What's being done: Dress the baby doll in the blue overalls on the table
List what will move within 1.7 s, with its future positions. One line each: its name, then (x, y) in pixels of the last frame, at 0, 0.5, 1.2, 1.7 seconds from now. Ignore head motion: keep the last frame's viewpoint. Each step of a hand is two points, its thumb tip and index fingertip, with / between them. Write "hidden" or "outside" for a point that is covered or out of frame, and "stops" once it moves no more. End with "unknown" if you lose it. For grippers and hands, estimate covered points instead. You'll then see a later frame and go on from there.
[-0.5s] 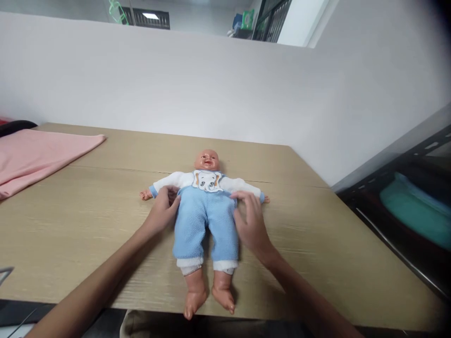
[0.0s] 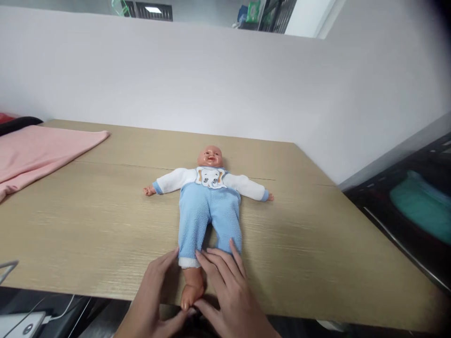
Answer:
left hand: (186, 302)/(177, 253) (186, 300)/(186, 264) (213, 283)/(212, 260) (217, 250)/(220, 236)
right hand: (192, 292)/(194, 251) (223, 288)/(237, 256) (228, 287)/(229, 263) (263, 238)/(269, 215)

